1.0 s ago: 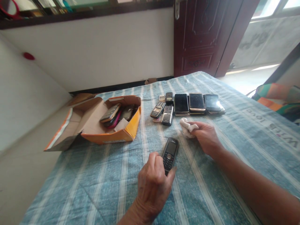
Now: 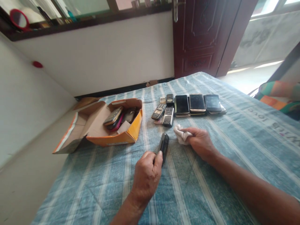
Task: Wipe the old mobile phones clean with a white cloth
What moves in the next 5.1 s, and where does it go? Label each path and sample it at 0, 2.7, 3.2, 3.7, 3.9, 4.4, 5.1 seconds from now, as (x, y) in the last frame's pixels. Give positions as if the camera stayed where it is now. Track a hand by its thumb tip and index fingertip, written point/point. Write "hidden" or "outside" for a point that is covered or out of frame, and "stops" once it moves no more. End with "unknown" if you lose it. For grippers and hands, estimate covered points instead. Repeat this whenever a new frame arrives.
black keypad mobile phone: (163, 149) (94, 161) (101, 156) (107, 147) (139, 135) (166, 137) (167, 144)
white cloth: (182, 135) (197, 130) (138, 164) (118, 198) (179, 135) (187, 130) (179, 131)
left hand: (160, 152)/(159, 167) (70, 200)/(86, 162) (77, 192)/(88, 159) (89, 179)/(100, 149) (127, 158)/(128, 141) (164, 143)/(163, 139) (166, 151)/(162, 141)
right hand: (181, 136)/(176, 132) (189, 135)/(186, 132) (144, 165)/(139, 168) (121, 189)/(116, 201) (176, 139)/(169, 139) (188, 129)/(184, 125) (184, 134)/(176, 130)

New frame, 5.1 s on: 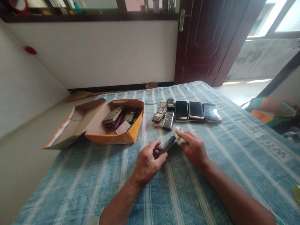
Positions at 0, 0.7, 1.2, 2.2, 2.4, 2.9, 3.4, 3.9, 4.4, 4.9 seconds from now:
black keypad mobile phone: (166, 147) (167, 153) (170, 151) (166, 154) (167, 152) (165, 155) (173, 150) (175, 150) (176, 150) (173, 148)
white cloth: (179, 136) (172, 145) (183, 137) (167, 143) (173, 141) (166, 143) (188, 132) (180, 135) (178, 137) (183, 137)
left hand: (165, 154)/(162, 144) (166, 161)/(164, 142) (165, 164)/(163, 141) (166, 162)/(163, 142) (166, 162)/(164, 144) (164, 158)/(165, 141) (163, 159)/(169, 143) (163, 158)/(172, 143) (166, 157)/(173, 145) (163, 157)/(168, 143)
right hand: (183, 139)/(176, 134) (177, 149)/(169, 148) (189, 141)/(179, 138) (173, 149)/(166, 150) (179, 145)/(170, 143) (169, 149)/(166, 150) (188, 133)/(184, 127) (184, 138)/(175, 135) (183, 140)/(173, 141) (184, 138)/(176, 134)

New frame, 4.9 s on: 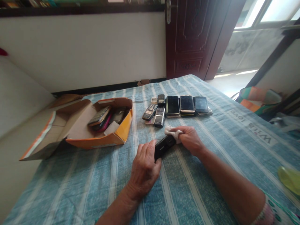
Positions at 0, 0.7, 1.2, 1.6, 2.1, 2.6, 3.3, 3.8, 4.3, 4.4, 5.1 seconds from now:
black keypad mobile phone: (164, 146) (159, 146) (159, 147) (162, 149) (162, 149) (160, 146) (162, 144) (162, 147) (161, 151) (157, 151) (158, 152)
white cloth: (173, 133) (176, 139) (173, 136) (168, 139) (168, 139) (159, 154) (157, 157) (158, 161) (168, 152) (163, 154) (164, 151)
left hand: (155, 156)/(158, 141) (154, 155)/(153, 143) (159, 157)/(155, 144) (162, 160)/(161, 144) (162, 161)/(161, 146) (162, 161)/(159, 143) (156, 150)/(165, 137) (159, 146)/(168, 140) (149, 155)/(158, 145) (149, 157)/(159, 147) (152, 159)/(157, 155)
right hand: (174, 134)/(167, 131) (175, 137)/(171, 140) (175, 135)/(167, 133) (174, 141)/(164, 142) (172, 140)/(166, 144) (163, 158)/(165, 167) (161, 168)/(158, 170) (161, 170)/(161, 174) (171, 155)/(166, 159) (167, 162)/(164, 163) (167, 158)/(163, 158)

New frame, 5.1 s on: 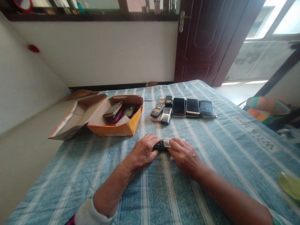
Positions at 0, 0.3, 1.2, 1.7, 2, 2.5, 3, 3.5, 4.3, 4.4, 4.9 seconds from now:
white cloth: (168, 144) (178, 138) (178, 138) (177, 138) (178, 137) (178, 141) (178, 144) (180, 147) stops
right hand: (170, 150)/(167, 150) (181, 140)/(177, 142) (182, 142)/(177, 145) (182, 142)/(175, 142) (183, 141)/(175, 138) (183, 141)/(175, 142) (184, 143)/(174, 138) (184, 145)/(177, 148) stops

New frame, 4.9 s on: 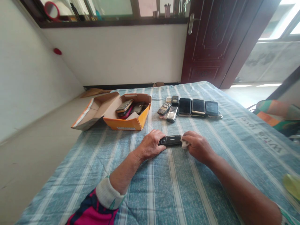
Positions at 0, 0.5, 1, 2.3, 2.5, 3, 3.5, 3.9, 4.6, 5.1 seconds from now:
white cloth: (184, 143) (184, 144) (184, 145) (183, 143) (181, 144) (178, 145) (173, 147) (180, 143) (179, 143) (176, 145)
right hand: (188, 141)/(182, 143) (188, 142)/(181, 145) (189, 143)/(181, 145) (187, 142)/(179, 142) (186, 142)/(179, 145) (182, 144)/(178, 150) (174, 147)/(172, 153) (185, 142)/(180, 148) (184, 143)/(179, 147) (180, 145)/(174, 149)

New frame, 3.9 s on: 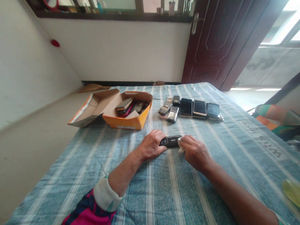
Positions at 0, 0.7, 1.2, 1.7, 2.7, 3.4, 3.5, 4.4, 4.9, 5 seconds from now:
white cloth: (180, 144) (180, 144) (176, 147) (179, 146) (181, 144) (182, 143) (180, 144) (169, 146) stops
right hand: (186, 144)/(180, 149) (185, 144)/(180, 148) (181, 146)/(174, 150) (183, 145)/(178, 150) (185, 142)/(181, 147) (187, 142)/(181, 145) (185, 143)/(178, 148) (170, 149)/(169, 152) stops

